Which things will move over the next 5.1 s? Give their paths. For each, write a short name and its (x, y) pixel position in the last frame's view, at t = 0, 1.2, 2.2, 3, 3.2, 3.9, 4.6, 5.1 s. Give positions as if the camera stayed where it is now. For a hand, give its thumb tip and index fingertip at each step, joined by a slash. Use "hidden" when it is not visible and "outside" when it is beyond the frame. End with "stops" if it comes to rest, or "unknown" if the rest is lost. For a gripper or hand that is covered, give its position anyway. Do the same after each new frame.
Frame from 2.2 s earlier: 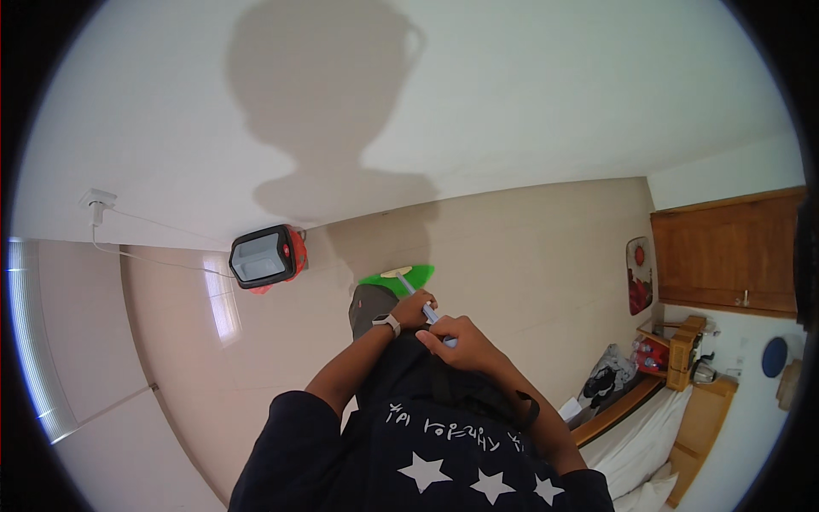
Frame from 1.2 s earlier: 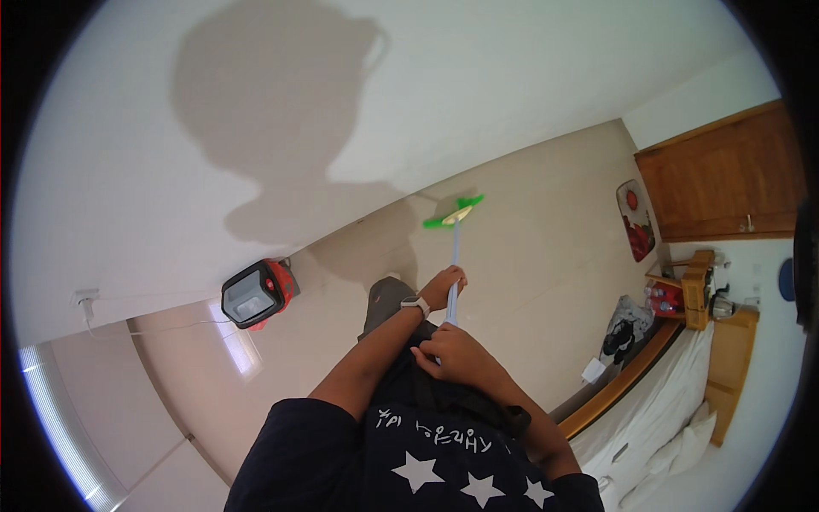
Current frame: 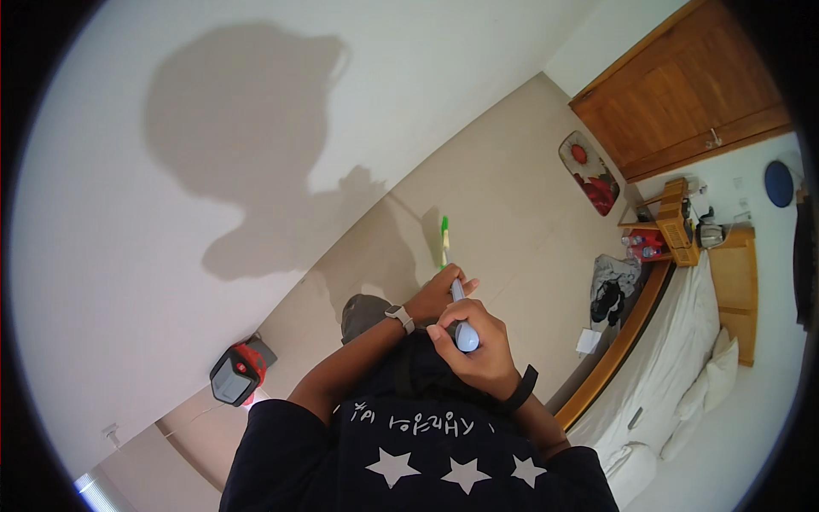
green broom with light blue handle: (447, 261) (449, 186) (325, 314) (335, 352) (323, 352) (324, 378) (370, 387) (327, 344)
left hand: (475, 290)/(460, 290) (479, 205)/(476, 202) (384, 296)/(379, 295) (384, 357)/(382, 349) (375, 348)/(367, 345) (381, 377)/(371, 366) (400, 383)/(395, 375) (371, 335)/(368, 340)
right hand: (438, 328)/(450, 328) (492, 199)/(488, 194) (369, 315)/(376, 314) (340, 402)/(340, 388) (339, 403)/(342, 387) (337, 423)/(337, 412) (351, 417)/(339, 403) (344, 379)/(343, 366)

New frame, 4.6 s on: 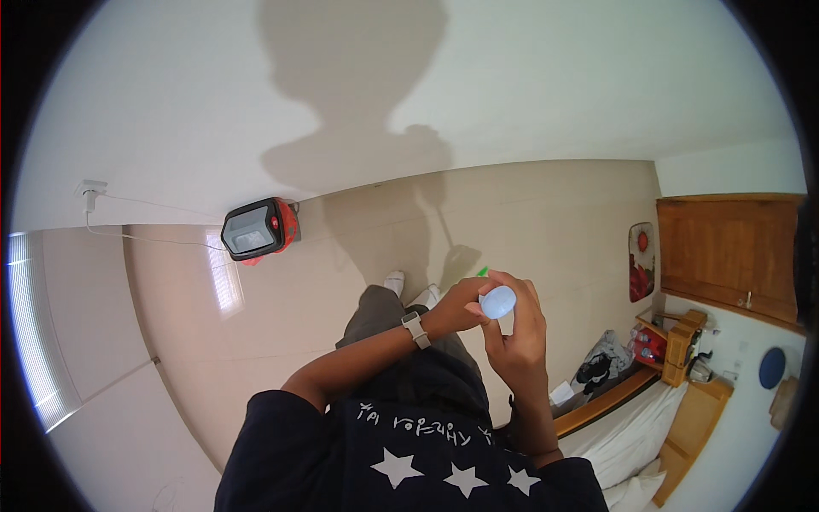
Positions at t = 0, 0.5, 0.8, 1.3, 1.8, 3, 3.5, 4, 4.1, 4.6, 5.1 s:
green broom with light blue handle: (491, 293) (426, 240) (414, 227) (400, 212) (376, 202) (358, 192) (372, 190) (439, 189) (458, 178) (546, 207) (564, 218)
left hand: (496, 309)/(493, 301) (461, 260)/(451, 263) (443, 253)/(440, 253) (435, 236)/(428, 239) (415, 238)/(413, 234) (412, 235)/(397, 236) (428, 247)/(417, 240) (463, 237)/(453, 234) (478, 230)/(464, 229) (554, 254)/(541, 252) (552, 240)/(543, 237)
right hand: (482, 307)/(493, 284) (447, 277)/(456, 264) (424, 260)/(437, 248) (411, 252)/(421, 238) (395, 245)/(405, 234) (388, 264)/(405, 256) (407, 256)/(427, 263) (459, 243)/(469, 254) (483, 244)/(491, 254) (585, 279)/(587, 290) (541, 245)/(550, 239)

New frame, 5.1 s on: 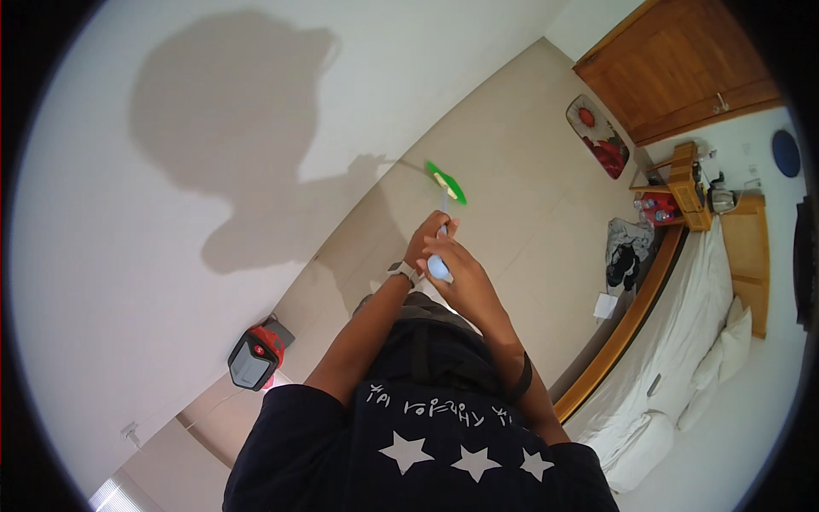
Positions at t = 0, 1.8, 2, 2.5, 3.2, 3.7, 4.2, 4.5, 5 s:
green broom with light blue handle: (445, 207) (306, 318) (319, 332) (322, 318) (362, 317) (365, 321) (404, 325) (416, 295) (363, 318)
left hand: (457, 227)/(448, 229) (366, 319)/(360, 327) (380, 327)/(373, 336) (381, 320)/(377, 330) (399, 329)/(394, 331) (400, 353)/(399, 337) (413, 369)/(417, 353) (438, 328)/(440, 320) (426, 339)/(423, 330)
right hand: (423, 269)/(430, 255) (304, 382)/(321, 390) (322, 377)/(339, 389) (334, 377)/(347, 390) (343, 349)/(357, 360) (351, 379)/(368, 390) (354, 380)/(364, 386) (404, 322)/(414, 335) (392, 334)/(402, 354)

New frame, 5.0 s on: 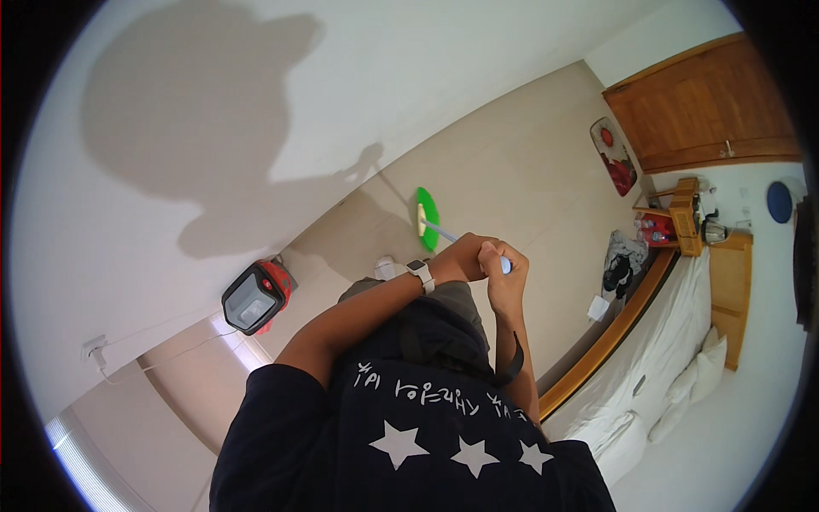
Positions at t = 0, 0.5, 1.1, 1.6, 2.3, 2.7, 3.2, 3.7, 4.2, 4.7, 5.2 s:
green broom with light blue handle: (445, 233) (424, 233) (408, 235) (482, 265) (534, 262) (583, 256) (606, 239) (632, 224) (644, 206) (656, 184) (664, 172)
left hand: (499, 267)/(496, 258) (472, 250)/(471, 246) (447, 252)/(442, 248) (482, 276)/(486, 263) (496, 286)/(509, 266) (531, 297)/(543, 266) (573, 270)/(576, 265) (609, 256)/(610, 244) (619, 236)/(627, 226) (642, 217)/(638, 208) (658, 195)/(653, 190)
right hand: (485, 245)/(489, 268) (509, 288)/(516, 302) (447, 277)/(449, 275) (450, 293)/(458, 294) (486, 272)/(488, 271) (540, 272)/(537, 276) (586, 250)/(578, 256) (623, 232)/(618, 240) (644, 219)/(642, 221) (656, 195)/(653, 200) (661, 177)/(659, 181)

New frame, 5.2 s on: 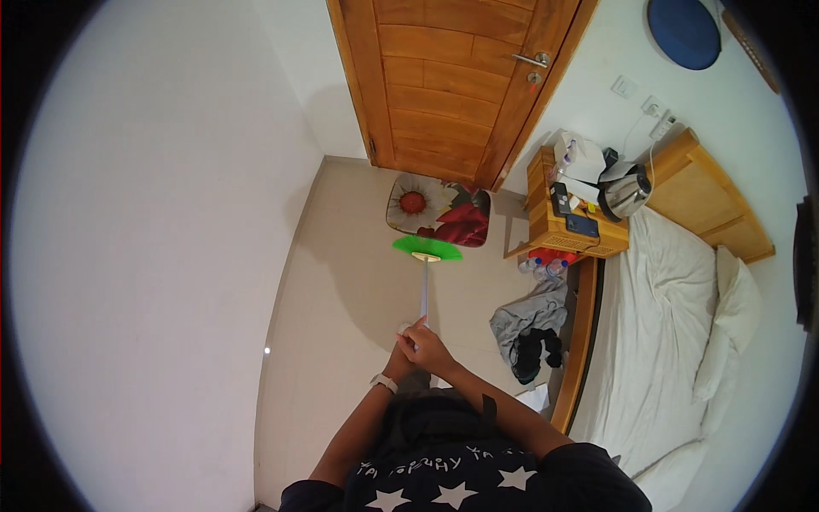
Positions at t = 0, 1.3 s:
green broom with light blue handle: (425, 288) (429, 370)
left hand: (434, 339)/(432, 327) (428, 400)/(433, 382)
right hand: (398, 339)/(406, 340) (444, 360)/(442, 347)

